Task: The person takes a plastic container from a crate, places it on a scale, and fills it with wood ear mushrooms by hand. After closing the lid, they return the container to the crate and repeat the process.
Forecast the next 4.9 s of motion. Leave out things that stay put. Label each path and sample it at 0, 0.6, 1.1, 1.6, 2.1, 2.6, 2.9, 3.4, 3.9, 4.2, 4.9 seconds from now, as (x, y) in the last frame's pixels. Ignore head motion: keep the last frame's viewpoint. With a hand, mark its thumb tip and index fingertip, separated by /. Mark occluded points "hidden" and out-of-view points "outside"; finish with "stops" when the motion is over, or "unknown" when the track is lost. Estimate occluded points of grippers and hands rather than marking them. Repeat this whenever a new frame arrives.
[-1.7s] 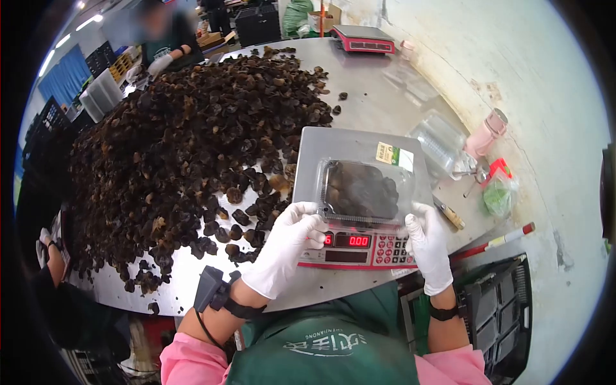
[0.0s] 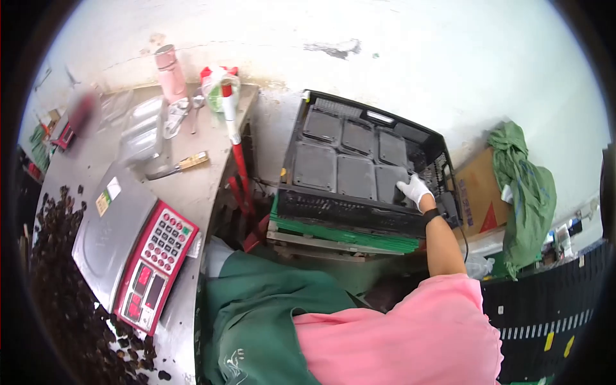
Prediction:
clear plastic clamshell container: hidden hidden hidden (143, 125) (100, 246) stops
left hand: outside/(148, 384) outside outside outside unknown
right hand: (399, 183)/(410, 179) (149, 132)/(138, 124) (154, 132)/(161, 125) (126, 128)/(125, 120) (134, 320)/(118, 305) (185, 375)/(175, 382) (183, 371)/(174, 376) (180, 370)/(171, 374) (182, 368)/(173, 373) (180, 366)/(173, 373) (177, 366)/(171, 373)

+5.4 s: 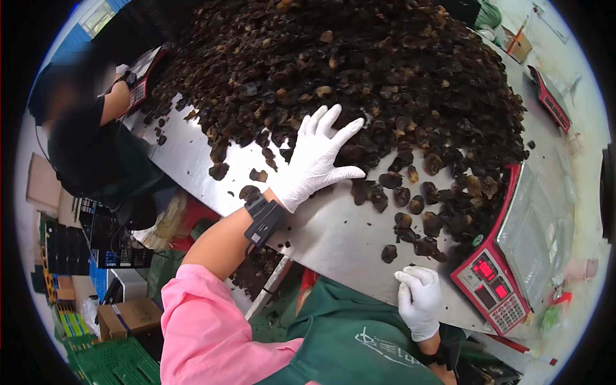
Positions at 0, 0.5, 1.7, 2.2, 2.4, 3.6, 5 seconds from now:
handful of wood ear mushrooms: hidden (375, 146) (428, 156) (544, 257) (531, 250) (531, 250) hidden
handful of wood ear mushrooms: hidden hidden hidden hidden hidden (378, 168) (519, 251)
left hand: (363, 174)/(357, 119) (380, 161)/(384, 148) (468, 129)/(460, 130) (544, 271)/(564, 246) (479, 223)/(497, 185) (423, 182)/(429, 170) (432, 143)/(431, 141)
right hand: (403, 286)/(399, 276) (403, 285)/(400, 276) (520, 312)/(534, 294) (520, 298)/(527, 283) (518, 319)/(527, 303) (422, 311)/(427, 301) (420, 308)/(425, 298)

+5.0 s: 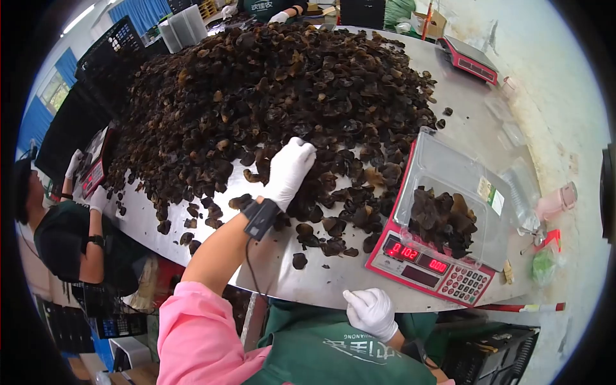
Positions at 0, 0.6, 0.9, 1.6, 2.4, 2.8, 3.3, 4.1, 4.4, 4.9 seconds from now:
handful of wood ear mushrooms: (308, 159) (462, 231) (450, 224) (450, 224) (450, 224) (450, 224) hidden hidden hidden hidden
large dark wood ear mushroom cluster: hidden hidden hidden (329, 174) (415, 185) (443, 183) (450, 195) (470, 222) (454, 191) (454, 191)
small wood ear mushroom scrap: hidden hidden hidden hidden hidden hidden hidden hidden (408, 294) (253, 269)
left hand: (313, 154)/(311, 154) (463, 239)/(470, 220) (444, 245)/(467, 199) (315, 193)/(306, 193) (459, 168)/(459, 174) (492, 171)/(488, 175) (490, 176)/(489, 182) (483, 244)/(503, 219) (407, 299)/(423, 287) (254, 274)/(249, 251)
right hand: (351, 304)/(347, 292) (351, 308)/(348, 297) (352, 308)/(348, 296) (360, 298)/(349, 293) (401, 317)/(400, 309) (482, 281)/(492, 268) (481, 229)/(486, 224) (495, 250)/(499, 240) (414, 302)/(422, 298) (417, 298)/(415, 292)

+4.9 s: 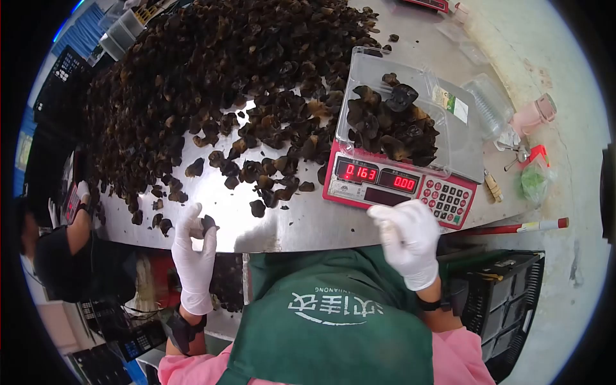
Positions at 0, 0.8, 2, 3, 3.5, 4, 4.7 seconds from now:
left hand: (211, 231)/(198, 206) (392, 73)/(406, 62) (396, 139)/(388, 86) (332, 131)/(331, 116) (331, 115)/(340, 119) (347, 138)/(346, 131) (352, 138)/(349, 133)
right hand: (381, 220)/(376, 212) (439, 170)/(443, 137) (451, 142)/(453, 135) (484, 103)/(469, 103) (472, 138)/(462, 137) (450, 166)/(443, 156) (450, 165)/(446, 154)

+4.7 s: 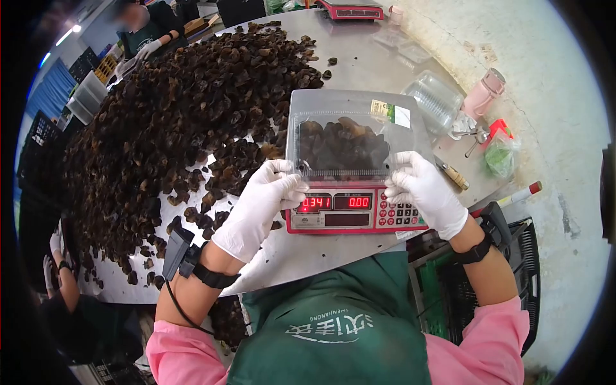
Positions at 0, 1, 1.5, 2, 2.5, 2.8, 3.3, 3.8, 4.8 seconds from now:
clear plastic clamshell container: (344, 146) (345, 158) (505, 277) (495, 355) hidden hidden hidden hidden hidden
left hand: (296, 176)/(294, 171) (311, 128)/(305, 121) (302, 244)/(308, 223) (226, 234)/(219, 221) (221, 245)/(214, 240) (210, 258)/(206, 251) (216, 258)/(207, 250) (224, 226)/(221, 215) (210, 222)/(197, 204)
right hand: (394, 174)/(390, 164) (384, 190)/(392, 169) (529, 275)/(530, 263) (506, 352)/(505, 354) (535, 212)/(539, 191) (439, 118)/(438, 105) (454, 99)/(457, 96) (364, 186)/(357, 168) (263, 228)/(248, 221)

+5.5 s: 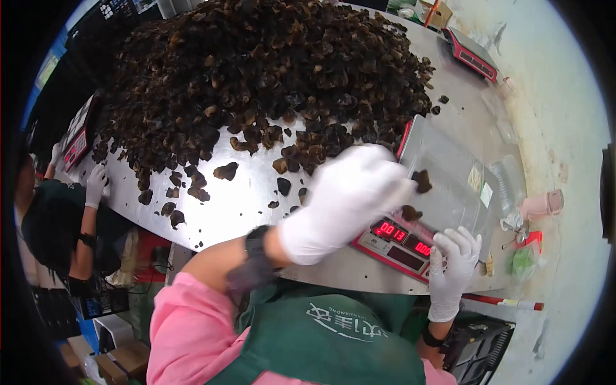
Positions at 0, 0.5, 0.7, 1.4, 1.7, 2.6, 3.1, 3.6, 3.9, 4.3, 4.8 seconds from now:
handful of wood ear mushrooms: (416, 183) (429, 196) (429, 196) (429, 196) (429, 196) hidden hidden hidden hidden hidden hidden
handful of wood ear mushrooms: hidden hidden hidden (363, 174) (362, 180) (442, 205) (442, 205) (442, 205) hidden hidden hidden
handful of wood ear mushrooms: hidden hidden hidden hidden hidden hidden (350, 182) (369, 155) (458, 218) (442, 204) (442, 204)
round brown wood ear mushroom: hidden hidden hidden hidden hidden (457, 162) (457, 162) (457, 162) (457, 162) (457, 162) (482, 162)
left hand: (400, 182)/(399, 177) (391, 118)/(390, 93) (396, 144)/(402, 110) (368, 193)/(386, 156) (355, 180)/(363, 168) (400, 176)/(411, 144) (357, 201)/(367, 163) (383, 146)/(380, 140) (460, 230)/(468, 210) (461, 124)/(465, 121) (430, 123)/(430, 112)
right hand: (430, 250)/(439, 236) (446, 250)/(459, 231) (452, 247)/(461, 229) (461, 254)/(463, 238) (466, 267)/(468, 254) (474, 273)/(476, 259) (469, 260)/(470, 247) (477, 267)/(479, 256) (485, 263)/(491, 252) (491, 174)/(490, 161) (484, 168)/(485, 161)

